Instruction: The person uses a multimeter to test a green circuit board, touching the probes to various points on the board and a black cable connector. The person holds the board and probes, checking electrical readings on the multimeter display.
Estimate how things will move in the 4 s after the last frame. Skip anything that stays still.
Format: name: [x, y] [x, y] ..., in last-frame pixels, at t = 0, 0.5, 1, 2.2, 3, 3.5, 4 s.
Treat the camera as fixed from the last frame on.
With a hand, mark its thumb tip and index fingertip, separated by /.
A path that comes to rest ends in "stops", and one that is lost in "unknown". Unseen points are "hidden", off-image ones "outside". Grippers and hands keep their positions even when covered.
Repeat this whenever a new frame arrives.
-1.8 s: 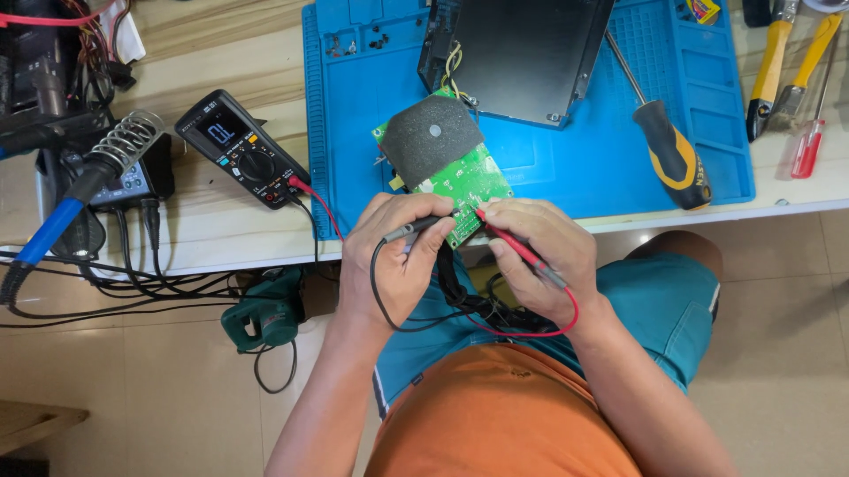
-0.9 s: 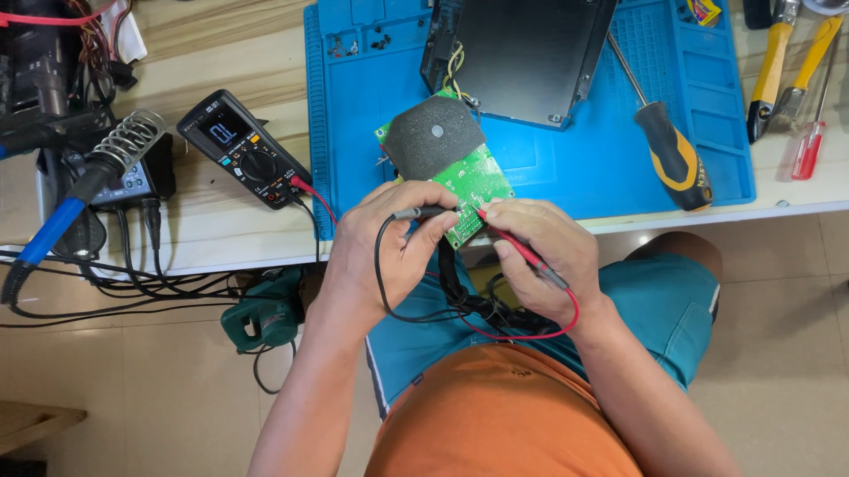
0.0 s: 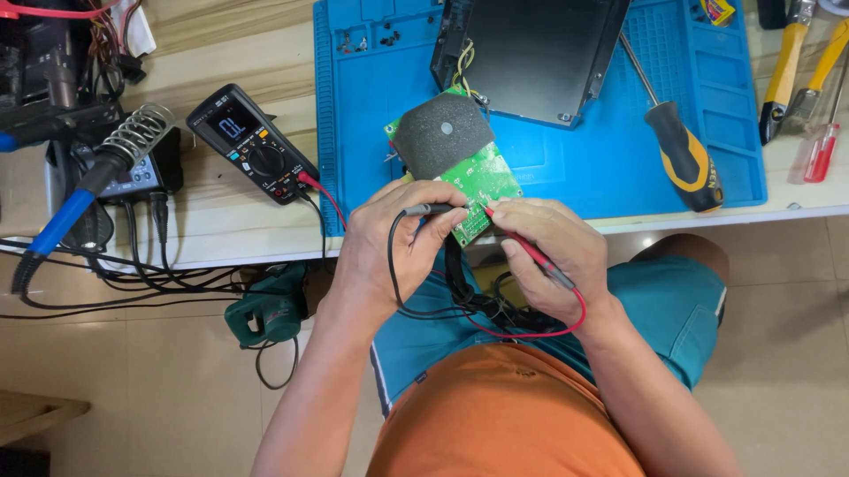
black multimeter probe: [434, 208] [434, 207] [435, 206] [436, 208] [441, 205] [437, 201] [447, 196]
left hand: [463, 204]/[467, 199] [459, 204]/[463, 198] [462, 202]/[464, 196] [468, 204]/[471, 190] [466, 202]/[467, 193] [466, 200]/[464, 187] [472, 196]/[473, 182]

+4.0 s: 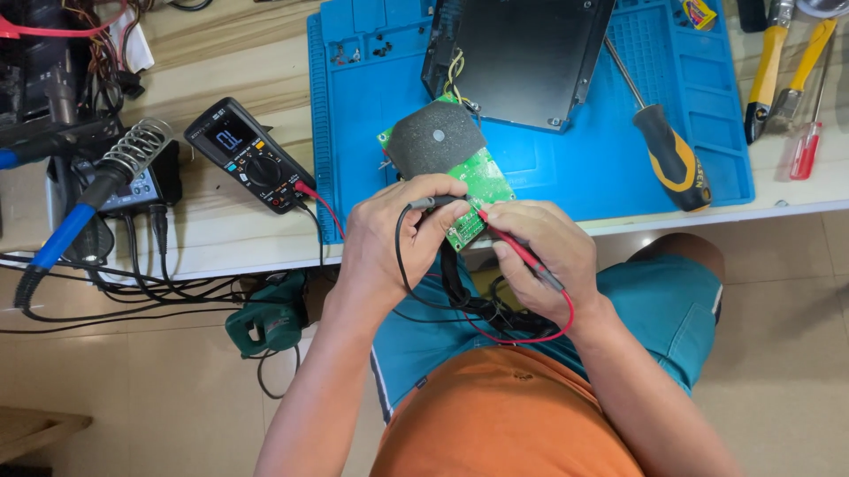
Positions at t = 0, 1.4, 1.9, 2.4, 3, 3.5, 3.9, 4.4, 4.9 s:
black multimeter probe: [439, 201] [436, 204] [434, 205] [433, 205] [408, 194] [389, 194] [385, 194] [381, 196] [383, 203]
red multimeter probe: [520, 250] [517, 252] [517, 250] [519, 253] [548, 249] [534, 215] [534, 220] [537, 227] [697, 288]
left hand: [464, 200]/[465, 187] [459, 199]/[461, 194] [459, 200]/[461, 195] [462, 203]/[464, 195] [442, 189]/[443, 182] [418, 186]/[425, 178] [412, 188]/[419, 180] [406, 191]/[411, 182] [413, 199]/[416, 189]
right hand: [494, 241]/[488, 222] [490, 237]/[484, 223] [492, 236]/[486, 222] [493, 242]/[487, 224] [527, 248]/[515, 213] [498, 214]/[497, 188] [500, 210]/[497, 195] [505, 211]/[497, 205] [699, 287]/[669, 263]

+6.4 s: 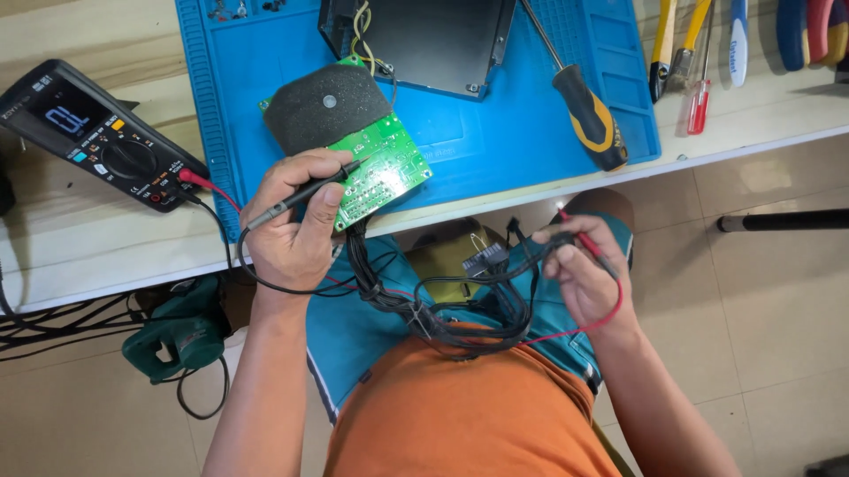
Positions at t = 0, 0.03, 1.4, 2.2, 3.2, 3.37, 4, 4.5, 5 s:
black multimeter probe: [302, 195] [302, 195] [462, 377] [440, 367] [399, 369] [383, 363] [402, 385] [408, 391] [401, 379]
red multimeter probe: [589, 245] [594, 244] [586, 283] [574, 290] [560, 296] [555, 303] [533, 323] [516, 333] [523, 313]
black cable bundle with connector: [511, 294] [512, 295] [532, 291] [518, 300] [477, 335] [466, 346] [455, 354] [452, 367] [465, 340]
left hand: [335, 180]/[334, 168] [337, 180]/[335, 168] [500, 375]/[513, 349] [485, 360]/[491, 324] [439, 360]/[445, 330] [418, 352]/[430, 319] [440, 352]/[439, 330] [449, 364]/[452, 337] [444, 347]/[452, 325]
right hand: [565, 249]/[567, 226] [567, 253]/[573, 229] [516, 298]/[559, 273] [516, 312]/[548, 281] [521, 309]/[545, 286] [513, 320]/[540, 297] [488, 341]/[504, 318] [470, 360]/[475, 339] [470, 338]/[482, 314]

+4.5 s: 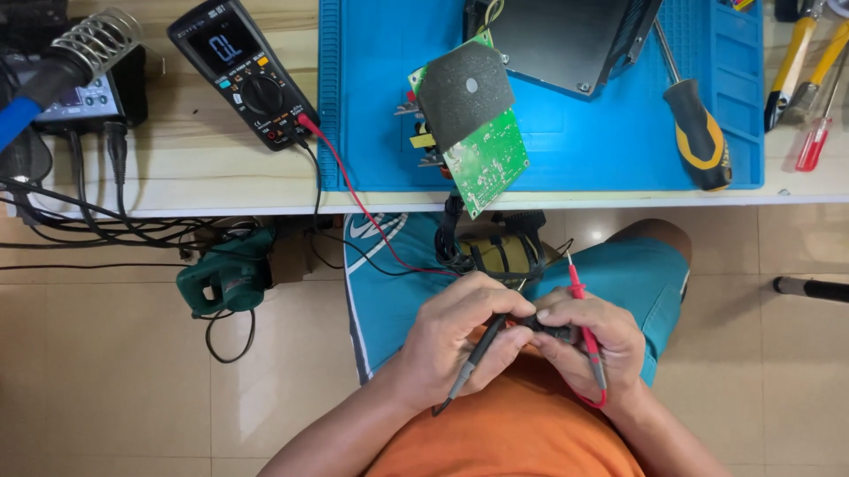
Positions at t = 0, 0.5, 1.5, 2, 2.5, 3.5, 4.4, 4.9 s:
black multimeter probe: [480, 350] [477, 337] [467, 324] [471, 327] [464, 325] [392, 272] [403, 248] [400, 247]
red multimeter probe: [585, 322] [592, 307] [597, 306] [593, 309] [588, 325] [570, 247] [558, 239] [557, 237]
black cable bundle with connector: [547, 326] [552, 311] [562, 303] [558, 306] [544, 315] [485, 275] [492, 257] [490, 254]
left hand: [526, 333]/[530, 309] [523, 316]/[534, 298] [523, 330]/[535, 304] [524, 331]/[534, 308] [514, 328]/[530, 295] [439, 272]/[472, 236] [450, 246]/[461, 202] [452, 246]/[463, 200]
right hand: [534, 339]/[543, 321] [534, 321]/[549, 300] [548, 317]/[558, 297] [540, 317]/[552, 298] [538, 322]/[544, 304] [536, 242]/[538, 223] [537, 237]/[536, 210] [537, 231]/[535, 206]

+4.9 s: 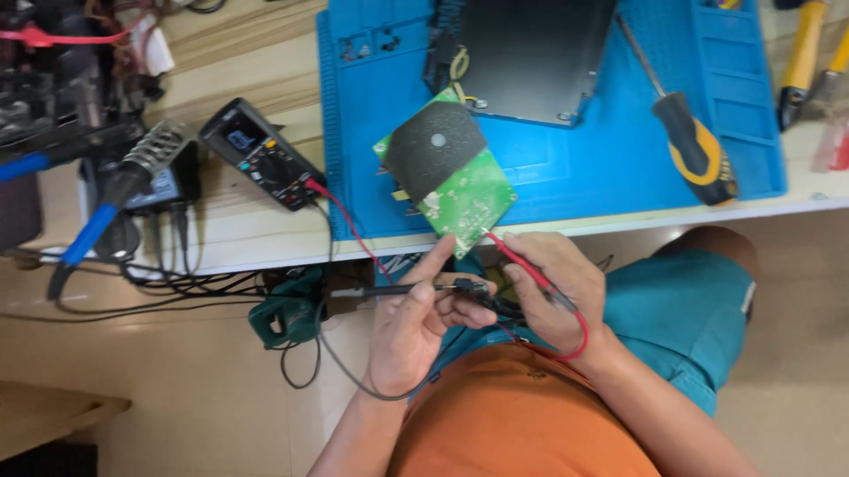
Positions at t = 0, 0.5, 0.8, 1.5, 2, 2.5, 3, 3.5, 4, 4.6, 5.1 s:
green circuit board: [444, 170] [447, 171] [445, 169] [444, 168] [444, 170] [443, 167] [445, 168] [444, 170] [441, 169] [443, 170] [462, 147]
black multimeter probe: [386, 290] [386, 287] [383, 283] [380, 279] [381, 279] [377, 279] [377, 279] [357, 299] [362, 300] [388, 287] [433, 281]
red multimeter probe: [531, 270] [518, 272] [516, 267] [519, 263] [521, 262] [526, 260] [544, 252] [509, 233] [500, 235] [496, 232] [523, 215]
black cable bundle with connector: [472, 290] [471, 287] [468, 285] [464, 281] [463, 282] [462, 281] [462, 284] [440, 299] [439, 304] [471, 300] [531, 298]
left hand: [428, 287]/[449, 239] [428, 285]/[449, 237] [422, 281]/[445, 235] [420, 278]/[443, 231] [418, 276]/[443, 229] [415, 278]/[441, 233] [413, 277]/[439, 234] [389, 295]/[421, 248] [387, 297]/[425, 253] [421, 289]/[449, 243] [475, 284]/[499, 222]
right hand: [510, 267]/[507, 242] [494, 261]/[488, 236] [491, 256]/[484, 234] [490, 250]/[484, 231] [493, 250]/[487, 229] [498, 247]/[492, 230] [518, 250]/[501, 228] [468, 242]/[475, 218] [462, 243]/[467, 217] [462, 238]/[462, 211] [470, 260]/[481, 212]

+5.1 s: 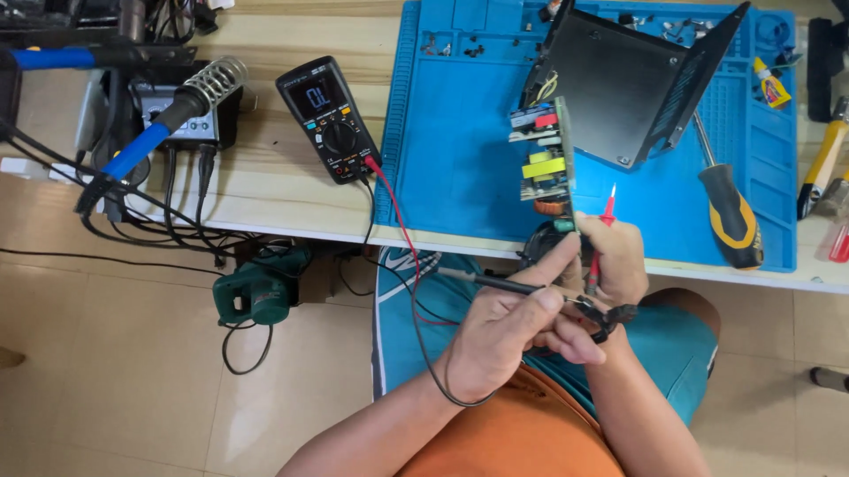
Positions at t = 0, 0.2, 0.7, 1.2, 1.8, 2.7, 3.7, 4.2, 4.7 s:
green circuit board: [547, 164] [559, 161] [585, 152] [593, 147] [618, 162] [620, 168] [623, 170] [616, 165] [625, 172]
black multimeter probe: [501, 284] [488, 302] [486, 338] [561, 326] [535, 297] [545, 298] [545, 302] [539, 303] [538, 301]
red multimeter probe: [601, 240] [605, 245] [621, 252] [629, 250] [659, 261] [661, 265] [655, 264] [647, 260] [658, 271]
black cable bundle with connector: [604, 318] [597, 334] [602, 369] [687, 373] [651, 333] [658, 338] [656, 344] [646, 343] [648, 339]
left hand: [556, 294]/[575, 241] [543, 315]/[578, 256] [535, 351]/[582, 283] [609, 337]/[670, 287] [582, 294]/[635, 263] [596, 299]/[640, 268] [594, 303]/[643, 275] [590, 307]/[633, 276] [592, 303]/[633, 269]
right hand: [547, 271]/[547, 229] [581, 252]/[579, 220] [608, 229]/[602, 218] [558, 261]/[577, 246] [598, 256]/[617, 250] [633, 258]/[645, 234] [593, 232]/[627, 252] [609, 236]/[622, 233] [649, 254]/[644, 223]

